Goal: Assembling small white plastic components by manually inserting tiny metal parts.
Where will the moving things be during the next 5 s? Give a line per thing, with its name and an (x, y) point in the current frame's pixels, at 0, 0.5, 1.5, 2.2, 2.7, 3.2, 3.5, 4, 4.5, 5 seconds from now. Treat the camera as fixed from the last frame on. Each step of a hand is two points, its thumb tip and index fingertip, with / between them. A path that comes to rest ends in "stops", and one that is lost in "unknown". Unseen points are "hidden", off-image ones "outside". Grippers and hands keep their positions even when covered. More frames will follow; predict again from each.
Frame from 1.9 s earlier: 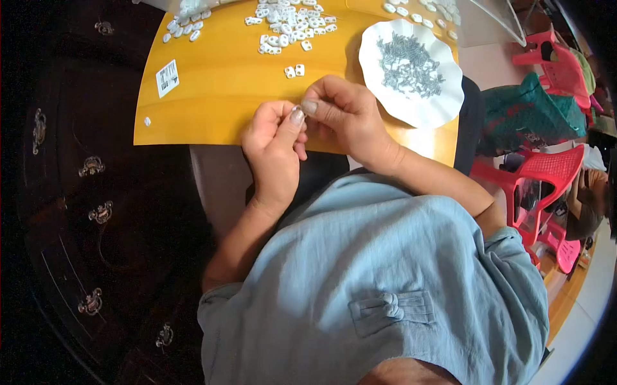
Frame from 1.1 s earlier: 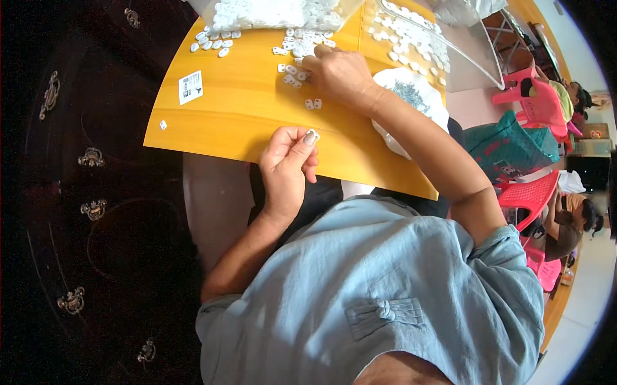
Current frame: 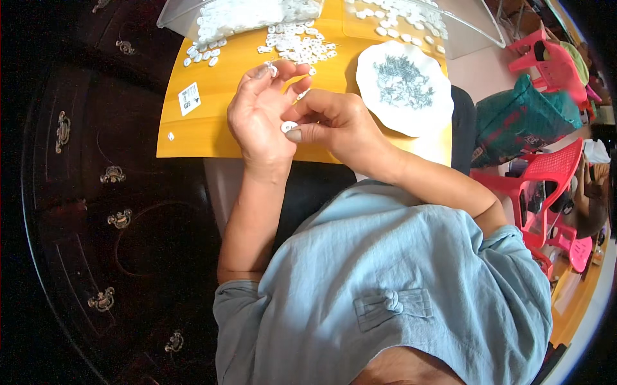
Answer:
small white two-hole plastic insert: (271, 68) (324, 101) (351, 114) (363, 130) (367, 129) (359, 127) (353, 119) (352, 124) stops
tiny metal spring: hidden (329, 94) hidden hidden hidden hidden hidden hidden (357, 119) (358, 120)
white oval plastic shell: (288, 127) (348, 91) (356, 107) (362, 123) (368, 125) (361, 123) (364, 114) (364, 118) (370, 113) (373, 112)
left hand: (259, 73)/(277, 67) (316, 101)/(318, 99) (356, 116)/(350, 97) (371, 135)/(361, 112) (379, 134)/(367, 116) (370, 133)/(361, 115) (356, 125)/(350, 119) (348, 124)/(350, 125) stops
right hand: (295, 131)/(293, 124) (358, 91)/(352, 95) (366, 104)/(361, 111) (372, 118)/(368, 130) (377, 120)/(374, 134) (371, 118)/(368, 129) (375, 116)/(368, 124) (373, 120)/(367, 125) (378, 113)/(371, 121) (379, 113)/(375, 120)

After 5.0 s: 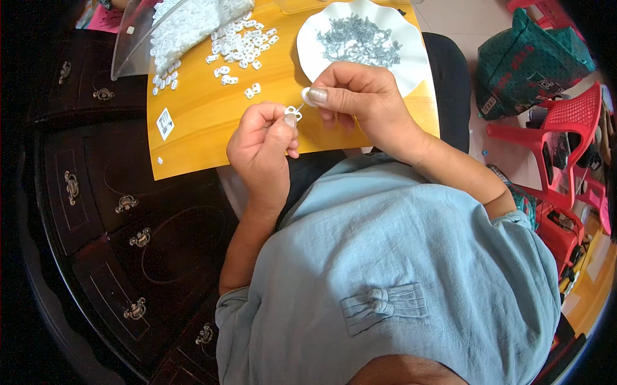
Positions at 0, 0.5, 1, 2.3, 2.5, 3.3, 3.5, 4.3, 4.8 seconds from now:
small white two-hole plastic insert: (292, 114) (295, 116) (300, 114) (294, 110) (295, 108) (300, 107) (301, 113) (308, 130) (310, 134)
white oval plastic shell: (308, 95) hidden hidden (308, 96) (304, 101) (305, 99) (307, 106) (306, 121) (307, 125)
left hand: (285, 118)/(288, 115) (285, 120)/(290, 117) (294, 117)/(296, 118) (286, 113)/(289, 112) (289, 111)/(292, 111) (300, 113)/(294, 102) (303, 119)/(295, 97) (321, 139)/(302, 107) (328, 139)/(301, 111)
right hand: (314, 95)/(315, 103) (316, 101)/(310, 100) (313, 106)/(315, 103) (317, 99)/(303, 86) (312, 102)/(301, 91) (318, 98)/(312, 100) (318, 105)/(314, 109) (319, 115)/(316, 125) (317, 117)/(317, 128)

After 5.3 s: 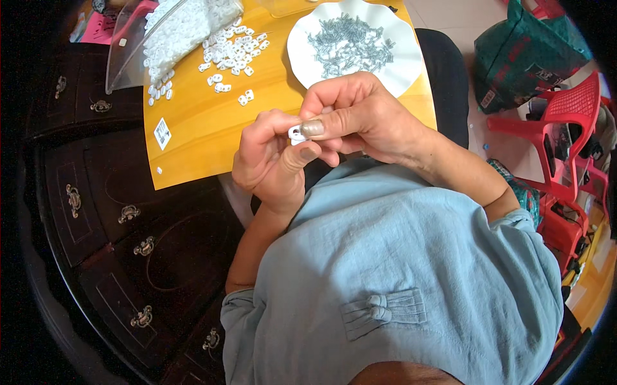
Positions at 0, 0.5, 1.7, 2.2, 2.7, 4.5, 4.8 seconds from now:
small white two-hole plastic insert: (298, 139) (293, 112) (299, 133) (294, 124) (289, 127) (267, 132) (277, 129)
white oval plastic shell: (296, 131) (293, 101) (297, 122) (298, 113) (296, 120) hidden (294, 111)
left hand: (316, 148)/(292, 120) (296, 119)/(283, 107) (317, 142)/(293, 112) (301, 135)/(288, 121) (287, 132)/(288, 130) (264, 132)/(269, 136) (269, 130)/(275, 132)
right hand: (306, 123)/(310, 135) (304, 99)/(304, 106) (311, 117)/(309, 126) (313, 112)/(305, 116) (304, 123)/(299, 121) (284, 126)/(283, 121) (302, 113)/(292, 102)

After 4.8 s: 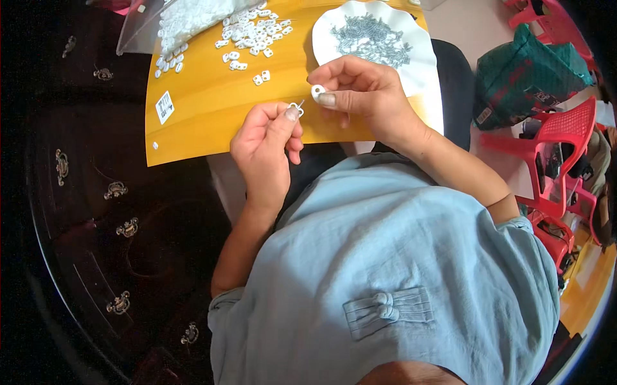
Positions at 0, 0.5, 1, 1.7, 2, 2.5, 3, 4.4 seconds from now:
small white two-hole plastic insert: (296, 110) (241, 102) (254, 103) (232, 102) (251, 53) (284, 54) (318, 90) (319, 90)
tiny metal spring: (302, 102) hidden hidden (232, 94) hidden hidden hidden hidden
white oval plastic shell: (318, 92) (308, 88) (300, 84) stops
white oval plastic shell: hidden hidden hidden (262, 77) (274, 108) (307, 117) (335, 69) (326, 85)
left hand: (288, 109)/(293, 112) (236, 104)/(241, 105) (249, 107)/(253, 108) (228, 104)/(235, 102) (240, 61)/(252, 58) (273, 60)/(287, 58) (312, 91)/(313, 92) (316, 96)/(317, 95)
right hand: (324, 97)/(315, 85) (315, 106)/(302, 96) (268, 40)/(266, 36) (269, 75)/(266, 73) (285, 105)/(273, 100) (315, 117)/(311, 109) (347, 68)/(339, 72) (337, 86)/(332, 91)

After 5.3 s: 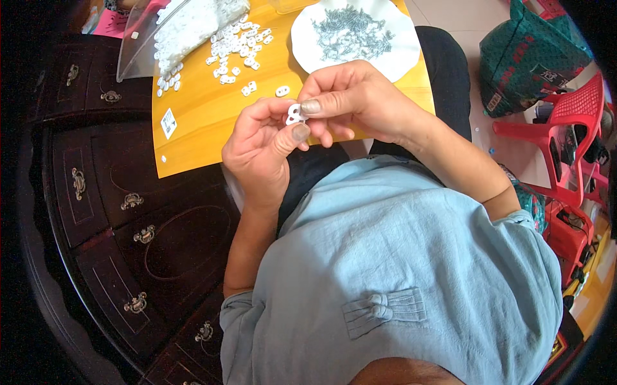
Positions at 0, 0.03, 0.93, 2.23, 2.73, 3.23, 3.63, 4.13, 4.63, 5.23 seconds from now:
tiny metal spring: hidden hidden hidden hidden hidden hidden hidden (336, 50) (341, 96) (318, 142)
left hand: (301, 123)/(288, 101) (301, 122)/(288, 100) (313, 131)/(297, 105) (266, 115)/(260, 113) (254, 89)/(249, 87) (264, 98)/(261, 95) (297, 90)/(295, 85) (326, 57)/(330, 54) (329, 94)/(334, 93) (306, 140)/(311, 143)
right hand: (306, 103)/(306, 116) (306, 102)/(306, 114) (311, 108)/(310, 123) outside (358, 49)/(347, 41) (361, 55)/(354, 46) (363, 47)/(356, 40) (346, 51)/(347, 44) (357, 92)/(343, 84) (323, 142)/(317, 134)

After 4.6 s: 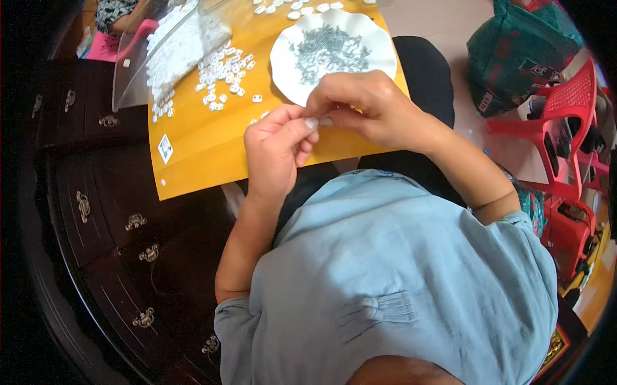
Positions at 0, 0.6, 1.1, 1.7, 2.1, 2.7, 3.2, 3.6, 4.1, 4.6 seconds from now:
small white two-hole plastic insert: (254, 121) (254, 121) (254, 121) (252, 130) (259, 148) (248, 150) (254, 142) (252, 147) (258, 148) (258, 149)
tiny metal spring: (319, 120) (301, 165) (291, 162) (298, 152) (289, 141) (262, 132) (268, 129) (272, 129) (273, 136) (274, 137)
left hand: (308, 119)/(314, 117) (292, 163)/(296, 166) (278, 159)/(281, 158) (256, 131)/(250, 132) (264, 145)/(259, 139) (256, 142)/(246, 128) (259, 137)/(261, 132) (255, 139)/(254, 132) (263, 141)/(261, 134) (266, 144)/(265, 137)
right hand: (334, 115)/(319, 110) (305, 166)/(299, 159) (299, 159)/(300, 158) (305, 150)/(308, 148) (301, 142)/(300, 141) (269, 136)/(273, 135) (274, 127)/(275, 130) (280, 127)/(284, 127) (278, 136)/(283, 131) (282, 137)/(283, 130)

